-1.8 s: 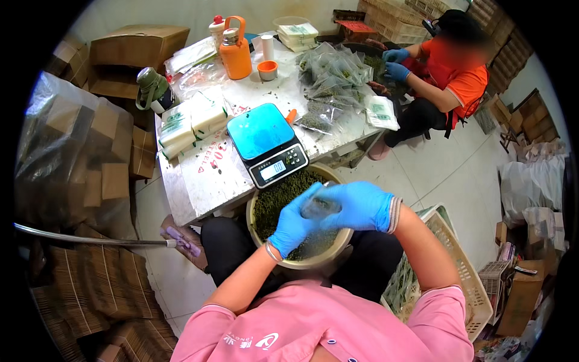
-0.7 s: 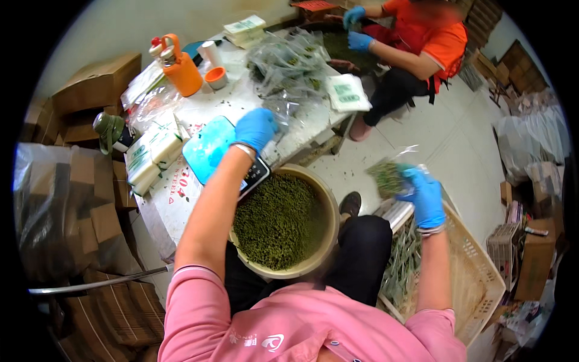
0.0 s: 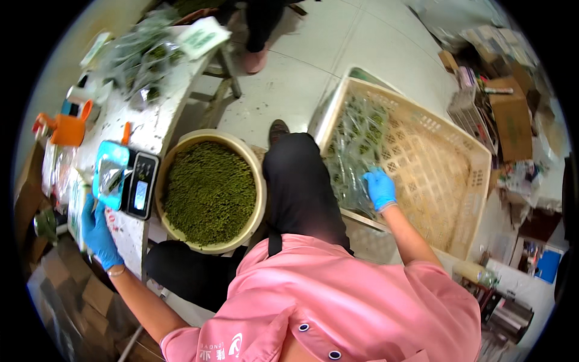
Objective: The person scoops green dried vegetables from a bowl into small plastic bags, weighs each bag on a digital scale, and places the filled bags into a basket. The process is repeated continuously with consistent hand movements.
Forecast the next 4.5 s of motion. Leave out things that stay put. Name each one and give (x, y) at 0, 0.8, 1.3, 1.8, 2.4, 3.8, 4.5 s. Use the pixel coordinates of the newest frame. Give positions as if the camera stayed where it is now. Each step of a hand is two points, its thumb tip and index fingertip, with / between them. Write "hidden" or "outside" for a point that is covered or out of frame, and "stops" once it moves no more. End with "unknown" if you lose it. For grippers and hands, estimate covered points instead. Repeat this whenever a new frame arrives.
small clear bag of green vegetables: (111, 176) (124, 158) (127, 162) (129, 160) (132, 156) (186, 173) (394, 116)
left hand: (98, 205)/(91, 197) (120, 178)/(106, 163) (124, 182)/(108, 155) (124, 174)/(117, 154) (130, 175)/(122, 153) (207, 196)/(204, 184) (82, 184)/(80, 180)
right hand: (368, 177)/(369, 176) (243, 203)/(244, 201) (137, 176)/(128, 168) (135, 167)/(138, 164) (152, 180)/(156, 173) (183, 174)/(172, 162) (409, 106)/(403, 107)

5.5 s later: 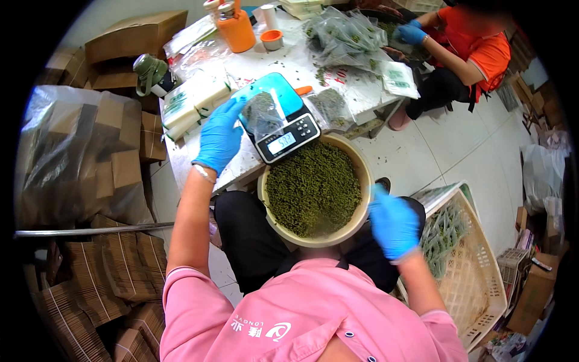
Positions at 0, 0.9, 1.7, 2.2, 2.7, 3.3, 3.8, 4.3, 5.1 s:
small clear bag of green vegetables: (263, 113) (285, 103) (283, 105) (282, 103) (274, 102) (283, 105) (277, 105) (310, 155) (321, 170)
left hand: (235, 126)/(243, 101) (269, 116)/(279, 89) (268, 120)/(274, 94) (267, 124)/(270, 101) (317, 198)/(312, 199) (270, 119)/(275, 100) (268, 124)/(264, 86) (321, 178)/(313, 145) (335, 182)/(324, 149)
right hand: (376, 205)/(377, 196) (290, 110)/(293, 100) (299, 123)/(305, 120) (320, 185)/(325, 183) (321, 173)/(327, 174) (298, 116)/(300, 113) (300, 138)/(308, 131) (313, 122)/(309, 116) (329, 171)/(343, 165)

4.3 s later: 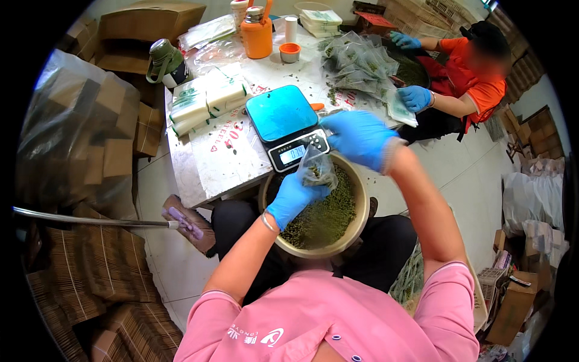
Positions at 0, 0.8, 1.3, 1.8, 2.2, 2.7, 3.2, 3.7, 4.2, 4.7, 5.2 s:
small clear bag of green vegetables: (317, 169) (329, 184) (344, 189) (405, 190) (462, 272) hidden hidden hidden hidden hidden hidden
small clear bag of green vegetables: (340, 125) (340, 125) (340, 125) (353, 129) (283, 88) (274, 118) (282, 120) (292, 118) (301, 122) (287, 117) (287, 117)
left hand: (327, 192)/(321, 161) (340, 197)/(333, 165) (350, 208)/(349, 183) (357, 151)/(359, 111) (294, 79)/(297, 75) (275, 110)/(267, 88) (264, 130)/(276, 99) (278, 132)/(285, 99) (291, 135)/(304, 108) (317, 211)/(306, 210) (313, 203)/(304, 215)
right hand: (332, 139)/(328, 132) (342, 186)/(351, 182) (347, 209)/(345, 172) (425, 181)/(416, 174) (472, 265)/(472, 266) (444, 241)/(451, 238) (325, 232)/(327, 233) (313, 167)/(310, 144) (324, 191)/(328, 186) (319, 211)/(320, 206) (334, 167)/(337, 162)

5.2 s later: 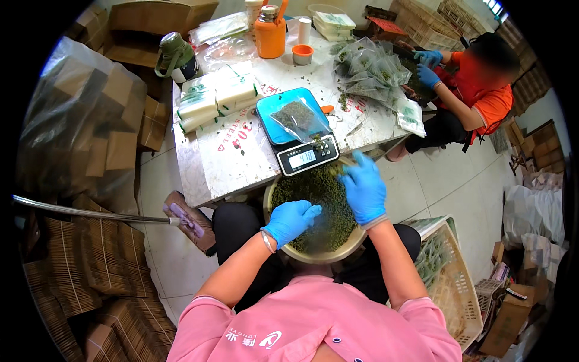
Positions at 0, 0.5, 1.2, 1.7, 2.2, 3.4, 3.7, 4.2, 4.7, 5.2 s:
small clear bag of green vegetables: (299, 120) (298, 119) (295, 118) (298, 119) (298, 119) (332, 193) (339, 196) (334, 161) (362, 186) (367, 190)
small orange-handled tool: (327, 109) (327, 109) (327, 109) (327, 109) (327, 109) (327, 109) (327, 109) (327, 109) (327, 95) (326, 82)
left hand: (320, 208)/(310, 220) (323, 212)/(316, 209) (324, 219)/(320, 209) (322, 211)/(318, 204) (313, 213)/(318, 205) (344, 215)/(340, 190) (349, 211)/(341, 179) (347, 178)/(348, 163) (325, 103)/(324, 104) (319, 95)/(316, 93)
right hand: (344, 174)/(347, 169) (317, 134)/(314, 125) (315, 143)/(313, 135) (327, 177)/(327, 164) (317, 208)/(323, 208) (341, 221)/(339, 209) (345, 235)/(335, 214) (388, 169)/(396, 149) (385, 173)/(375, 171) (385, 176)/(376, 175)

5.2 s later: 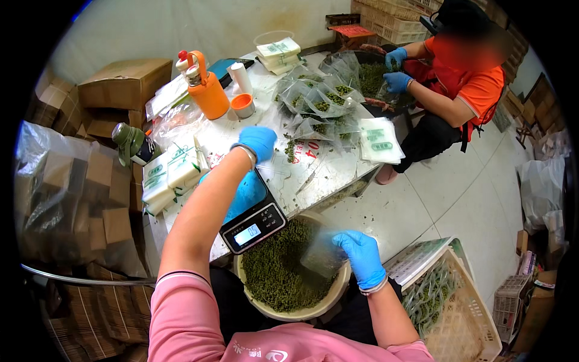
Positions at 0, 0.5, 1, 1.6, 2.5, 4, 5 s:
small clear bag of green vegetables: hidden hidden hidden hidden (223, 124) (238, 178) (283, 252)
small orange-handled tool: (267, 132) (268, 118) hidden hidden (267, 120) stops
bunch of filled clear bags: (318, 104) (318, 104) (324, 108) (319, 124) (314, 127) stops
left hand: (267, 147)/(265, 145) (269, 123)/(266, 113) (324, 119)/(329, 80) (320, 141)/(307, 129) (217, 122)/(223, 118) (231, 183)/(231, 165) (290, 273)/(287, 251)
right hand: (339, 236)/(330, 235) (331, 241)/(324, 236) (327, 246)/(320, 239) (325, 241)/(321, 240) (324, 241)/(319, 240) (310, 294)/(313, 293) (283, 232)/(271, 218)

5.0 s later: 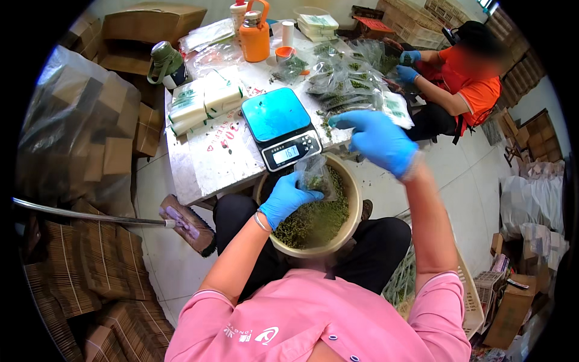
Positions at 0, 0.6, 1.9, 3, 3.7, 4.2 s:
small clear bag of green vegetables: (316, 177) (324, 188) (348, 144) (449, 275) hidden hidden
small clear bag of green vegetables: hidden hidden hidden (273, 103) (282, 103) (286, 114)
left hand: (321, 196)/(317, 178) (334, 210)/(331, 193) (339, 156)/(344, 143) (234, 119)/(241, 104) (269, 112)/(276, 89) (275, 123)/(283, 97)
right hand: (344, 139)/(332, 129) (328, 203)/(329, 202) (354, 152)/(355, 136) (451, 270)/(451, 270) (324, 225)/(324, 224) (320, 192)/(319, 163)

